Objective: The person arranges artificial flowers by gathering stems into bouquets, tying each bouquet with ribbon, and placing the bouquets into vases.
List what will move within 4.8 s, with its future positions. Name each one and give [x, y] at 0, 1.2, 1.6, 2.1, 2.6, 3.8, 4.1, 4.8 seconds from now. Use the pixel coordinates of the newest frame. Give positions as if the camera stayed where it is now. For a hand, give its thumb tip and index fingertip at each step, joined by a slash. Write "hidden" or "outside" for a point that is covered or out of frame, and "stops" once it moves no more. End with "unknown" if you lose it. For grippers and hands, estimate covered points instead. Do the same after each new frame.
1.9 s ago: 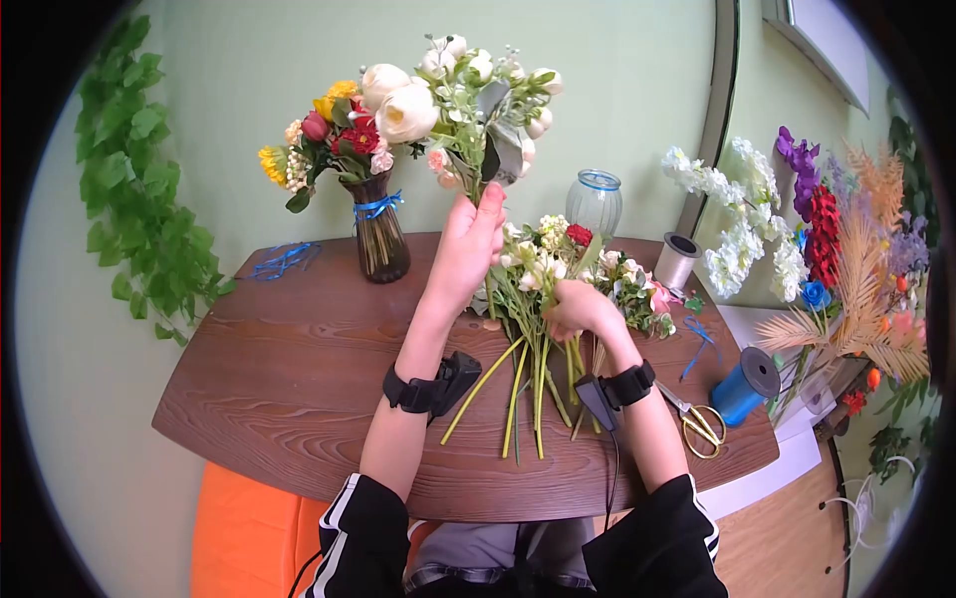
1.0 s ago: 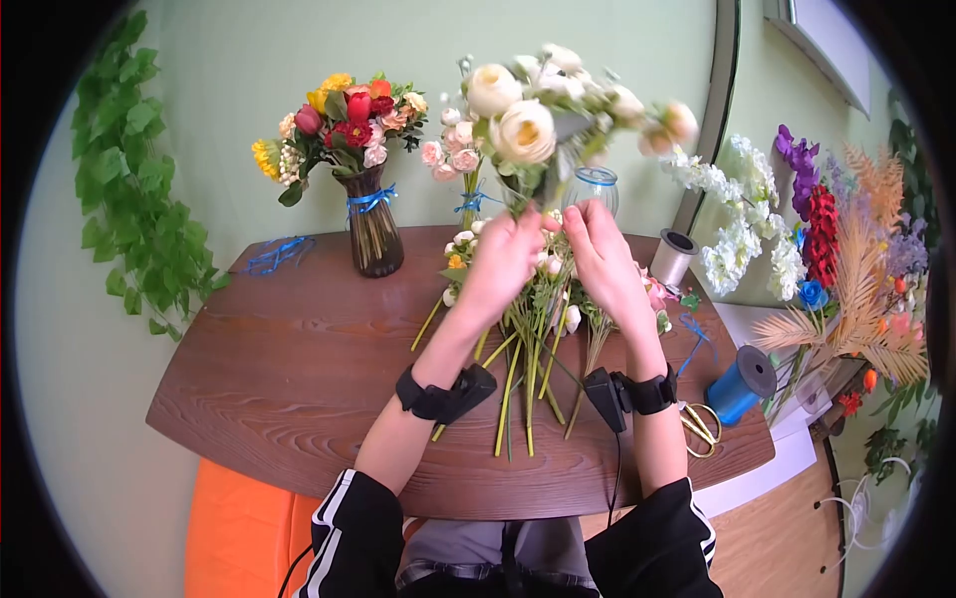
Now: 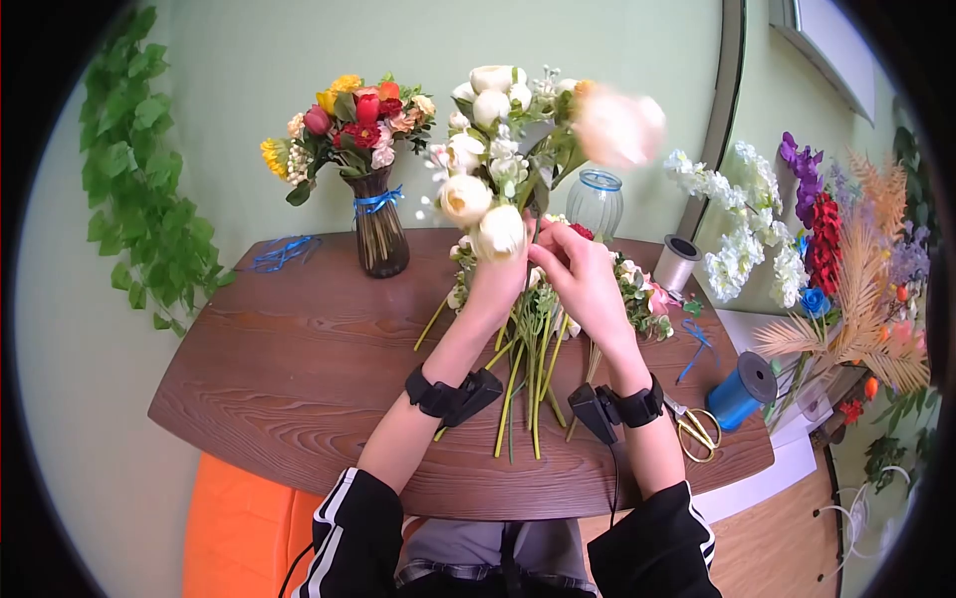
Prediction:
white and pink flower bouquet: [515, 167] [408, 142] [472, 150] [513, 165] [505, 159] [552, 165] [566, 173] [626, 186]
dark red flower stem: [578, 235] [558, 250] [596, 198] [595, 192] [654, 178] [583, 129] [601, 122] hidden
cream pink peony stem: hidden [546, 286] [580, 249] [586, 243] [647, 204] [581, 211] [600, 212] [690, 176]
left hand: [529, 208]/[548, 227] [465, 178]/[481, 183] [503, 201]/[515, 220] [529, 217]/[544, 229] [538, 215]/[553, 227] [575, 232]/[599, 231] [582, 242]/[596, 236] [587, 255]/[595, 264]
right hand: [536, 248]/[545, 252] [541, 280]/[551, 286] [572, 248]/[591, 250] [574, 257]/[572, 242] [629, 206]/[628, 191] [590, 219]/[595, 215] [591, 225]/[601, 219] [672, 197]/[667, 192]

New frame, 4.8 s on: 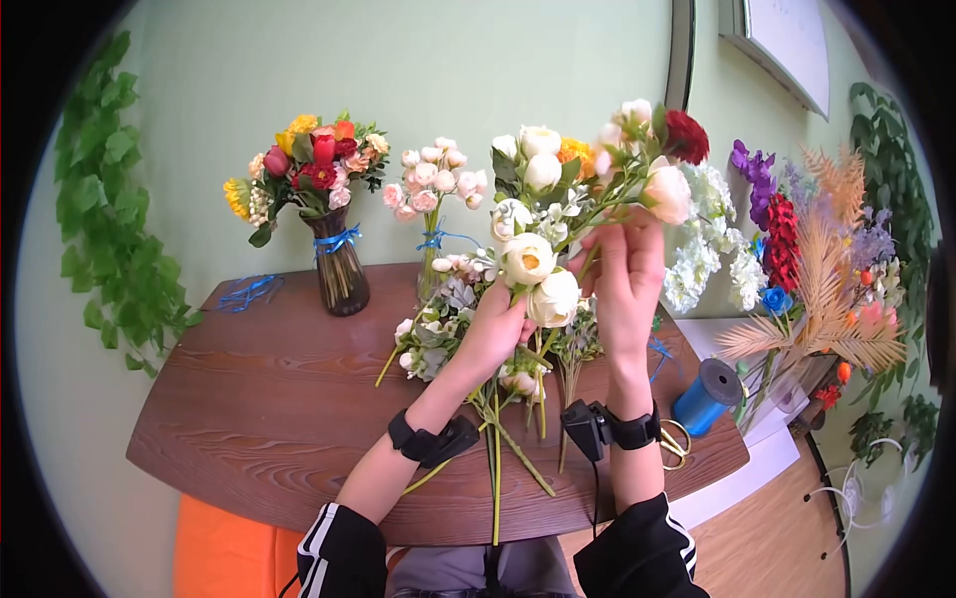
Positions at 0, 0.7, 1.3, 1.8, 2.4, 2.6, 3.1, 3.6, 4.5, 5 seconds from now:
white and pink flower bouquet: [568, 217] [609, 260] [443, 211] [463, 221] [279, 214] [243, 207] [250, 203] [365, 173] [451, 166] [304, 175]
cream pink peony stem: [627, 202] [659, 163] [573, 212] [536, 235] hidden hidden hidden hidden hidden hidden
white rose spray with gray leaves: hidden hidden hidden hidden [482, 350] [492, 355] [538, 242] [569, 174] [506, 166] hidden
leafy white bud spray: [487, 407] [487, 407] [487, 407] [487, 407] [487, 407] [487, 407] [487, 407] [487, 407] [487, 407] [464, 383]
left hand: [536, 285]/[544, 293] [549, 309]/[549, 297] [499, 252]/[512, 281] [522, 257]/[540, 266] [350, 218]/[380, 236] [303, 212]/[332, 230] [312, 208]/[339, 229] [437, 223]/[458, 232] [476, 237]/[494, 244] [374, 201]/[380, 227]
right hand: [611, 225]/[605, 220] [645, 227]/[634, 202] [566, 236]/[558, 218] [537, 246]/[533, 234] [490, 362]/[522, 351] [515, 378]/[529, 362] [562, 268]/[556, 272] [556, 235]/[565, 203] [505, 265]/[510, 238] [472, 408]/[486, 400]

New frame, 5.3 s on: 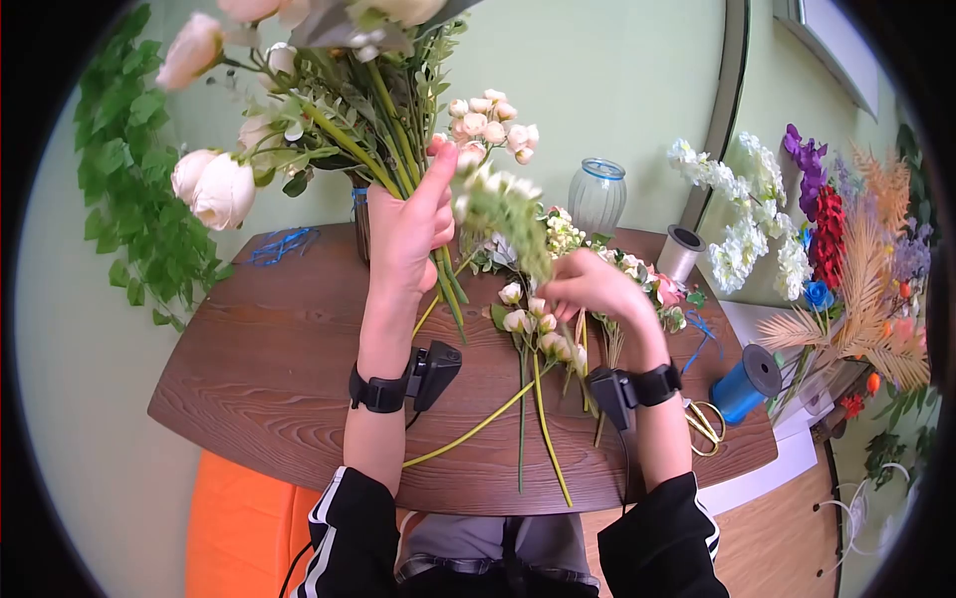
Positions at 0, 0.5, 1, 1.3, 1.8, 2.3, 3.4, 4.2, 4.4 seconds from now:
white and pink flower bouquet: [351, 112] [485, 118] [492, 111] [338, 124] [332, 130] [334, 122] [328, 192] [316, 192] [316, 179]
leafy white bud spray: [535, 262] [614, 159] [564, 131] hidden hidden hidden hidden hidden hidden
pale pink peony with curved stem: [500, 410] [500, 410] [500, 410] [500, 410] [496, 325] [568, 407] [444, 539] [444, 539] [435, 550]
pale pink peony stem: [538, 396] [538, 396] [538, 396] [538, 398] [540, 362] [567, 347] [674, 303] [518, 579] [511, 562]
left hand: [448, 148]/[448, 152] [541, 186]/[557, 192] [528, 177]/[544, 192] [474, 151]/[475, 141] [438, 144]/[459, 140] [437, 142]/[455, 140] [426, 142]/[438, 151] [441, 138]/[452, 143] [442, 136]/[450, 140]
right hand: [544, 290]/[548, 300] [581, 218]/[570, 222] [553, 240]/[578, 258] [512, 376]/[546, 372] [525, 319]/[537, 324] [550, 295]/[562, 312] [680, 212]/[666, 209] [498, 590]/[498, 589] [473, 573]/[472, 569]

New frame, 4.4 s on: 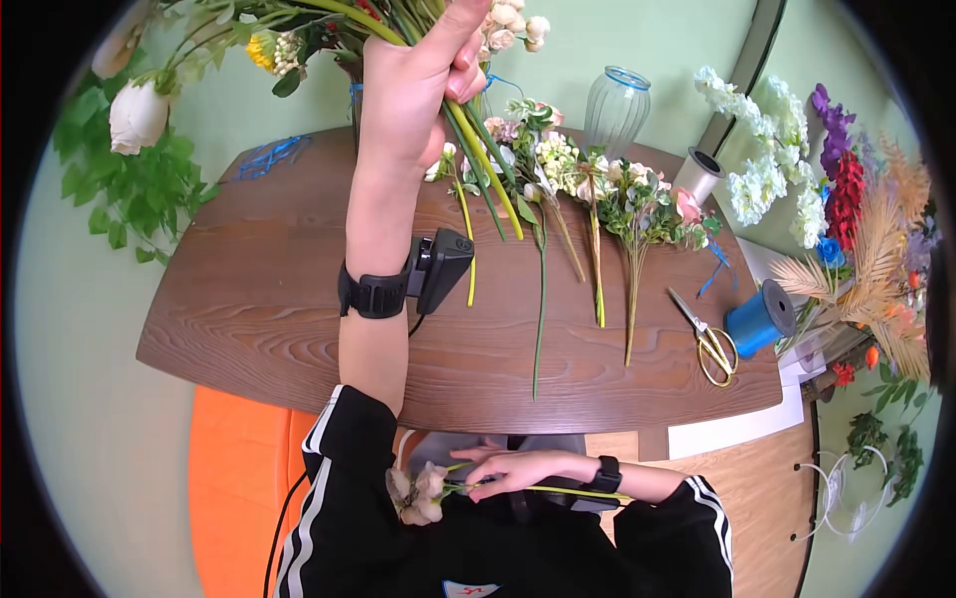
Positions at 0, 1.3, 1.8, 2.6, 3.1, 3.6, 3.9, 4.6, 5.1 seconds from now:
white and pink flower bouquet: [314, 33] outside outside [621, 42] outside outside [507, 6] [534, 5] outside
pale pink peony with curved stem: [441, 475] [635, 126] [588, 110] hidden hidden hidden hidden hidden hidden
pale pink peony stem: [515, 486] [684, 106] [705, 79] [758, 124] hidden hidden hidden hidden hidden
pink rose and greenery bunch: [642, 224] [642, 224] [642, 224] [642, 224] [647, 230] [654, 213] [735, 143] [697, 56] hidden
cream pink peony stem: [596, 247] [596, 247] [596, 247] [596, 247] [596, 247] [596, 247] [596, 247] [596, 247] [630, 238]
left hand: outside [624, 71]/[615, 68] [600, 56]/[595, 65] [681, 161]/[666, 166] [533, 32]/[550, 49] [540, 45]/[536, 63] [605, 94]/[598, 105] [611, 96]/[629, 118] [562, 44]/[541, 72]
right hand: [478, 499]/[476, 494] [654, 101]/[614, 130] [679, 80]/[630, 96] [705, 89]/[694, 84] [651, 206]/[669, 229] [647, 235]/[648, 242] [709, 175]/[710, 185] [651, 123]/[635, 109] [587, 211]/[616, 226]

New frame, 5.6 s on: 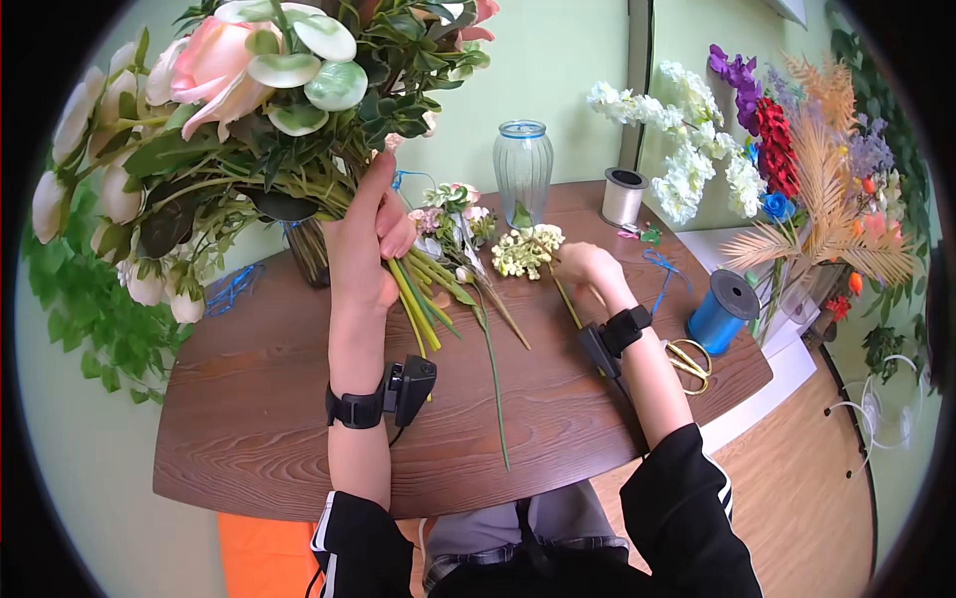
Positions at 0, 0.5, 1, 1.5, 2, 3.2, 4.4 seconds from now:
white and pink flower bouquet: [269, 149] [240, 166] [225, 169] [229, 171] [241, 162] [339, 165] [307, 146]
cream pink peony stem: [568, 296] [567, 277] [515, 280] [505, 271] [553, 180] [646, 136] [395, 204]
cream berry sprig: [529, 254] [515, 257] [469, 241] [457, 236] [529, 130] [622, 91] [431, 254]
pink and lilac flower bunch: [460, 242] [460, 242] [460, 242] [434, 244] [464, 140] [541, 2] [411, 61]
small white peony stem: [384, 279] [384, 279] [384, 279] [384, 279] [474, 276] [496, 258] [496, 258]
left hand: [384, 156]/[381, 187] [368, 156]/[366, 191] [346, 154]/[348, 190] [340, 157]/[342, 192] [348, 153]/[355, 191] [428, 185]/[426, 178] [396, 188]/[406, 182]
right hand: [562, 276]/[570, 279] [559, 277]/[560, 288] [481, 262]/[508, 270] [473, 267]/[495, 268] [529, 185]/[532, 184] [570, 154]/[572, 150] [488, 231]/[488, 216]

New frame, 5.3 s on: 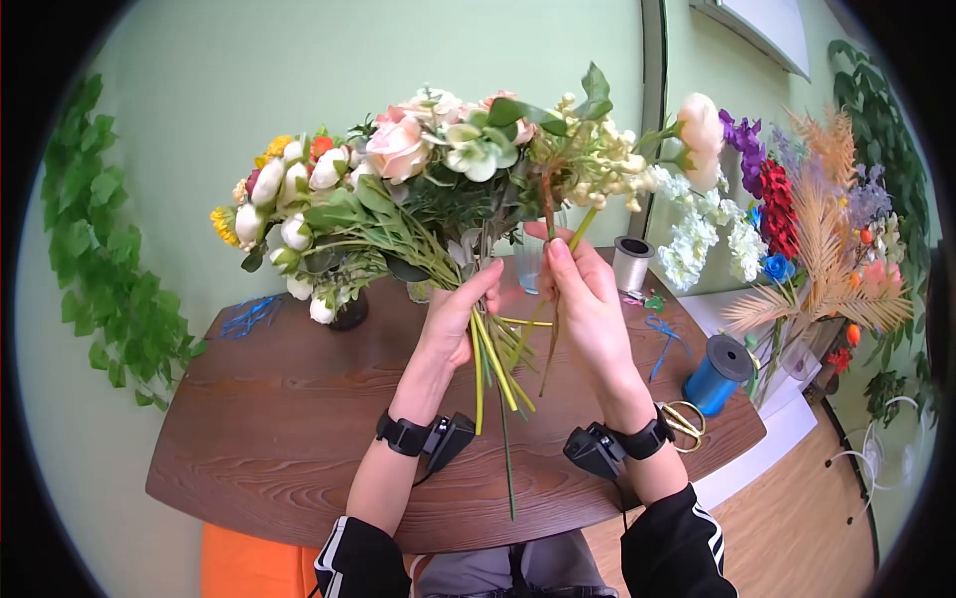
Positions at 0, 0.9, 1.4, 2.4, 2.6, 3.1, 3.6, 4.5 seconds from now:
white and pink flower bouquet: [396, 209] [383, 211] [250, 234] [229, 243] [226, 248] [248, 247] [290, 220] [396, 268]
cream pink peony stem: [612, 194] [503, 207] hidden hidden hidden hidden hidden hidden
cream berry sprig: [575, 172] [513, 165] hidden hidden hidden hidden hidden hidden
single white rosebud stem: [506, 426] [506, 426] [503, 419] [512, 389] [522, 313] [518, 330] [525, 245] hidden
small white peony stem: [520, 321] [520, 321] [520, 321] [520, 321] [520, 321] [501, 325] [501, 241] hidden
left hand: [496, 265]/[498, 271] [480, 271]/[466, 259] [358, 230]/[348, 255] [338, 231]/[328, 251] [337, 232]/[330, 242] [374, 238]/[360, 244] [402, 237]/[390, 238] [466, 305]/[457, 277]
right hand: [556, 241]/[531, 228] [510, 267]/[527, 264] [505, 397]/[515, 402] [504, 385]/[513, 374] [528, 319]/[526, 306] [530, 326]/[530, 323] [542, 258]/[529, 252] [498, 276]/[494, 262]

